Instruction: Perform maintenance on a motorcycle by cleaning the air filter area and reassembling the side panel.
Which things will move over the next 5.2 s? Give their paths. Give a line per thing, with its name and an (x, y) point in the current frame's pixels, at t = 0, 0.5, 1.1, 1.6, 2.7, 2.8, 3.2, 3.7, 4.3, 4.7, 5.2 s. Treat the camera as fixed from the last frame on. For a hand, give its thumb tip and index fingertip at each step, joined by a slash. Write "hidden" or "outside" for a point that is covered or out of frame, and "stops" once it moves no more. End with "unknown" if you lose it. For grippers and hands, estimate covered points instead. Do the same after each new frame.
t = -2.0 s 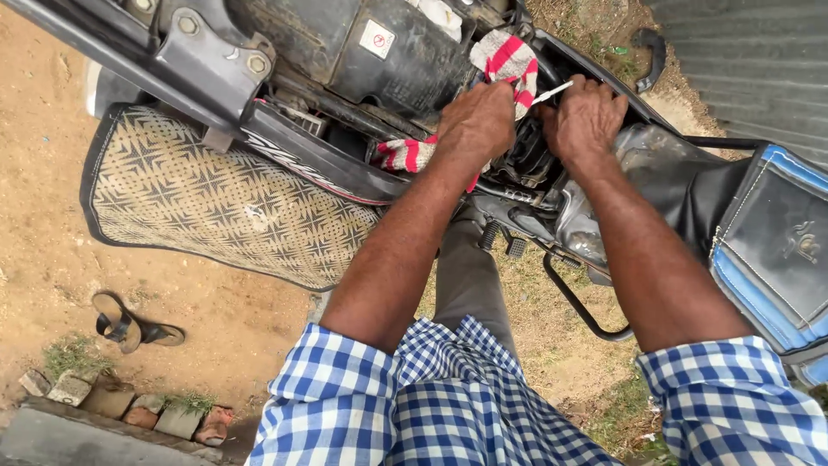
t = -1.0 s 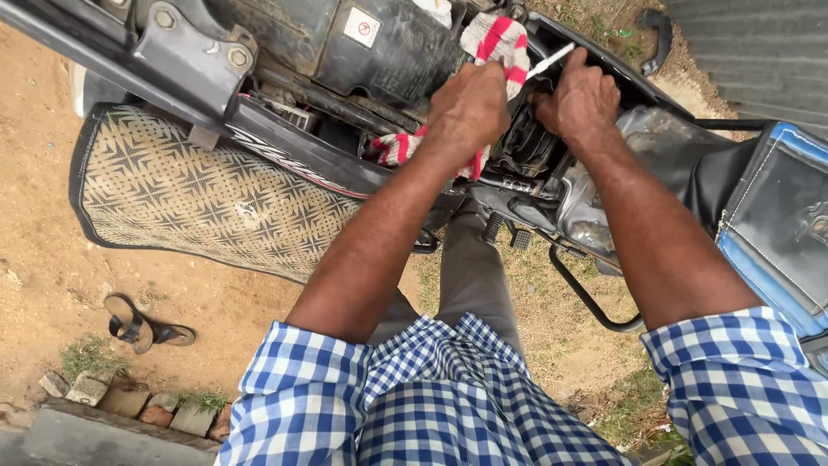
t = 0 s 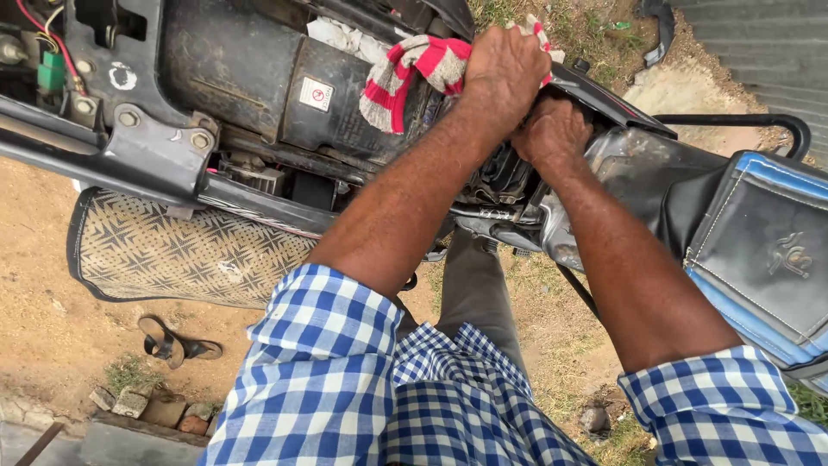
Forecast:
red and white striped cloth: (427, 65) (443, 37) (453, 39) (457, 102) (417, 115) (419, 112) (419, 110) (431, 112) (441, 121) (447, 127) (442, 120)
green-handled screwdriver: hidden hidden hidden (497, 123) (450, 138) (450, 135) (451, 131) (462, 137) (471, 147) (475, 153) (473, 144)
left hand: (516, 91)/(524, 68) (519, 83)/(541, 50) (505, 96)/(524, 71) (429, 147)/(430, 119) (396, 155)/(392, 111) (395, 149)/(390, 107) (396, 149)/(393, 106) (409, 148)/(406, 110) (415, 155)/(417, 114) (423, 161)/(422, 123) (421, 155)/(418, 117)
right hand: (510, 134)/(536, 111) (513, 118)/(537, 111) (502, 121)/(541, 105) (504, 148)/(533, 111) (508, 188)/(506, 163) (504, 186)/(530, 154) (516, 192)/(526, 184) (528, 126)/(551, 73) (547, 121)/(598, 50) (535, 129)/(589, 78) (540, 126)/(588, 54)

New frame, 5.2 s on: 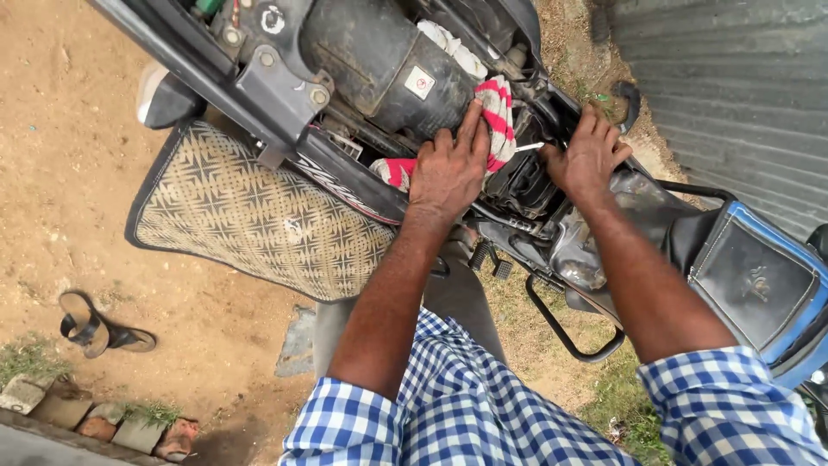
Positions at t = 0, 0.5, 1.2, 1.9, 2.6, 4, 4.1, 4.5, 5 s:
red and white striped cloth: (494, 127) (495, 121) (497, 122) (502, 115) (507, 115) (512, 107) (514, 108) (517, 105) (511, 116)
green-handled screwdriver: (516, 150) (516, 146) (520, 147) (523, 141) (528, 143) (535, 131) (537, 133) (537, 133) (530, 139)
left hand: (468, 152)/(474, 120) (469, 150)/(474, 115) (473, 151)/(477, 114) (474, 137)/(482, 102) (482, 141)/(486, 106) (484, 133)/(490, 96) (486, 131)/(493, 97) (485, 128)/(495, 95) (478, 131)/(492, 96)
right hand: (541, 153)/(587, 105) (542, 146)/(592, 103) (558, 145)/(555, 133) (555, 143)/(591, 117) (552, 139)/(583, 120) (521, 164)/(523, 166) (514, 160)/(513, 151) (529, 159)/(523, 147) (568, 163)/(567, 164)

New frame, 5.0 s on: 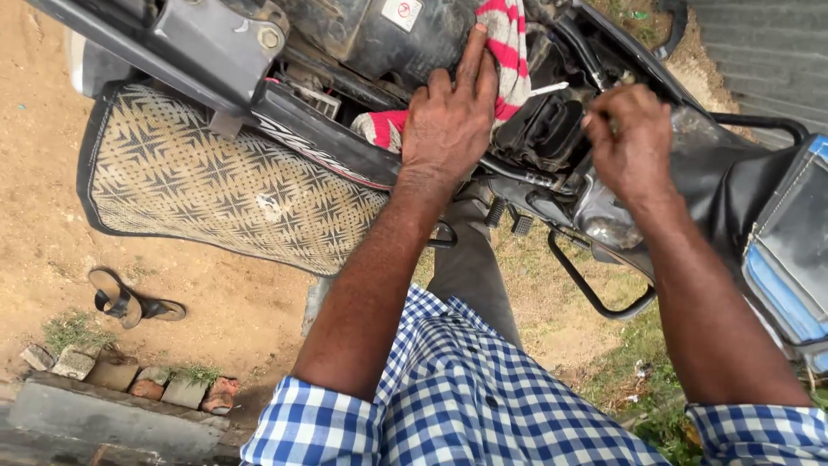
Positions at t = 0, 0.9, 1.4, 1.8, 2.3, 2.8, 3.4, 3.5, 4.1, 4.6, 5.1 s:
red and white striped cloth: (505, 67) (495, 53) (503, 54) (499, 55) (494, 66) (477, 200) (493, 149) (493, 144) (488, 150) (496, 153) (494, 155)
green-handled screwdriver: (532, 93) (523, 73) (532, 79) (530, 81) (523, 75) (535, 222) (586, 151) (585, 149) (588, 151) (600, 147) hidden
left hand: (468, 92)/(478, 46) (463, 81)/(470, 32) (468, 92)/(477, 39) (470, 91)/(480, 38) (476, 121)/(477, 45) (447, 120)/(462, 127) (522, 167)/(549, 121) (533, 164)/(554, 115) (537, 158)/(542, 107) (542, 167)/(557, 111) (541, 168)/(547, 109)
right hand: (591, 114)/(590, 115) (567, 143)/(576, 145) (576, 130)/(580, 125) (578, 147)/(588, 130) (517, 176)/(524, 151) (559, 267)/(563, 230) (586, 163)/(598, 153) (582, 162)/(598, 148) (587, 179)/(603, 147) (610, 172)/(621, 134) (582, 179)/(587, 134)

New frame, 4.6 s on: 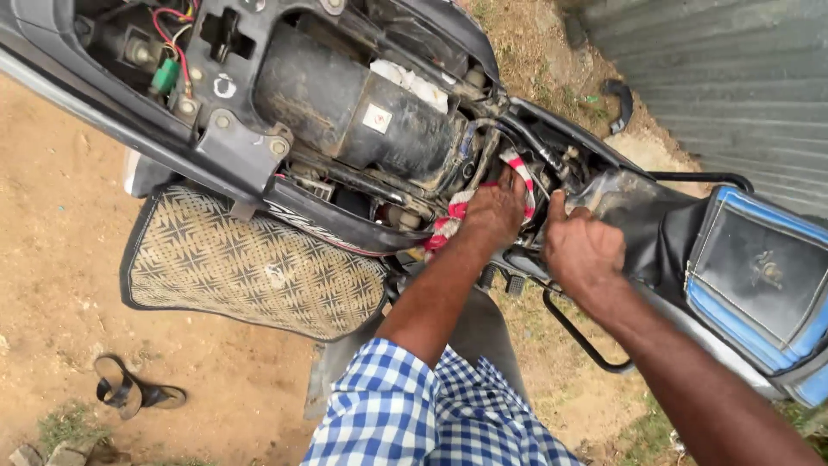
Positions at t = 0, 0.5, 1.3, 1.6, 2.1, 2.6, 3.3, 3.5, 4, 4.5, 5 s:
red and white striped cloth: (463, 207) (463, 208) (464, 204) (467, 207) (468, 203) (471, 205) (472, 203) (471, 216) (472, 222) (474, 219) (386, 339)
green-handled screwdriver: (547, 198) hidden hidden hidden hidden (563, 173) hidden hidden hidden hidden (537, 247)
left hand: (504, 217)/(511, 169) (505, 217)/(504, 166) (499, 210)/(503, 161) (527, 216)/(504, 164) (526, 212)/(528, 170) (510, 221)/(516, 162) (527, 232)/(515, 161) (542, 192)/(507, 156) (516, 222)/(515, 162) (519, 219)/(511, 171) (407, 363)/(389, 347)
right hand: (558, 218)/(563, 186) (536, 225)/(535, 188) (540, 215)/(534, 180) (521, 219)/(524, 179) (515, 218)/(529, 205) (570, 183)/(568, 170) (556, 216)/(561, 180) (543, 228)/(545, 199) (542, 174)/(545, 171) (568, 198)/(572, 201) (559, 260)/(548, 241)

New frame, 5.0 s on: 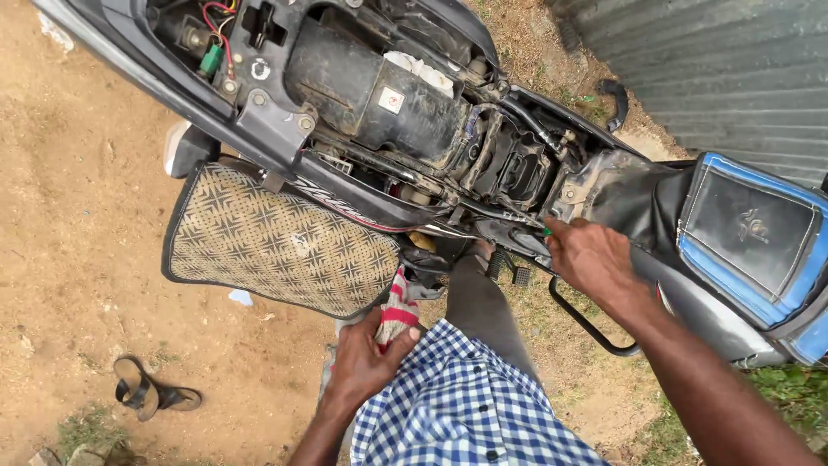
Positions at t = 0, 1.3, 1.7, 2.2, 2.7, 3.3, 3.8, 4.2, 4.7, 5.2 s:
red and white striped cloth: (396, 311) (369, 198) (366, 191) (376, 193) (379, 211) (349, 243) (330, 369) (378, 410) (391, 366) (346, 449)
green-handled screwdriver: (538, 228) (512, 211) (539, 161) (542, 154) (540, 170) (562, 216) (569, 208) (579, 248) (439, 430) outside
left hand: (415, 330)/(398, 320) (420, 148)/(432, 110) (418, 146)/(429, 109) (421, 150)/(428, 116) (423, 157)/(430, 123) (301, 294)/(288, 272) (312, 402)/(297, 393) outside/(335, 448) outside/(355, 462) outside
right hand: (559, 238)/(548, 222) (533, 218)/(531, 221) (556, 179)/(551, 181) (560, 172)/(554, 173) (550, 190)/(550, 176) (579, 231)/(575, 216) (573, 231)/(577, 225) (591, 268)/(589, 259) outside outside

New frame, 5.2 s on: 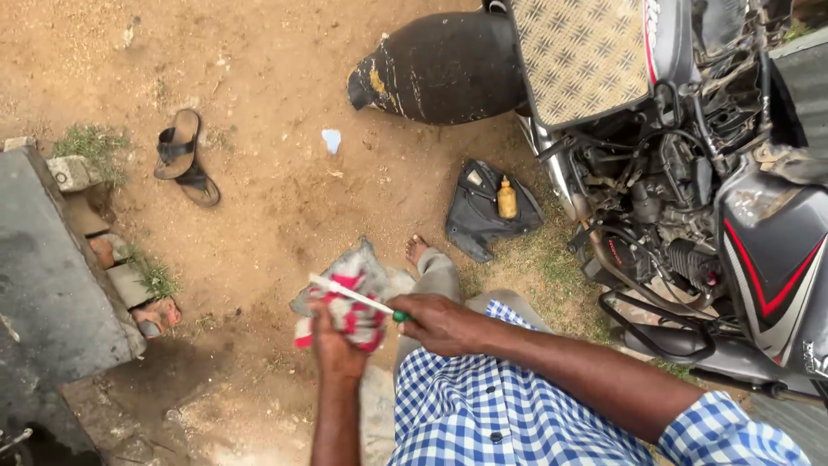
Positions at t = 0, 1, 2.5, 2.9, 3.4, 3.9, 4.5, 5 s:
red and white striped cloth: (344, 308) (423, 221) hidden (393, 241) (393, 241) (393, 241) hidden hidden
green-handled screwdriver: (380, 308) (517, 285) hidden (447, 265) (512, 248) (506, 252) (547, 283) (578, 310)
thin black rubber ring: hidden hidden (511, 242) (511, 244) (498, 240) (490, 244) (518, 259) (547, 283)
left hand: (305, 301)/(338, 286) (471, 202)/(462, 192) (498, 248)/(508, 247) (504, 242)/(502, 242) (506, 240)/(505, 244) (492, 242)/(496, 248) (491, 243)/(492, 242) (549, 264)/(547, 265)
right hand: (402, 325)/(392, 304) (519, 292)/(514, 291) (410, 241)/(422, 230) (448, 273)/(449, 264) (499, 244)/(513, 233) (496, 252)/(502, 237) (540, 282)/(541, 277) (573, 312)/(574, 308)

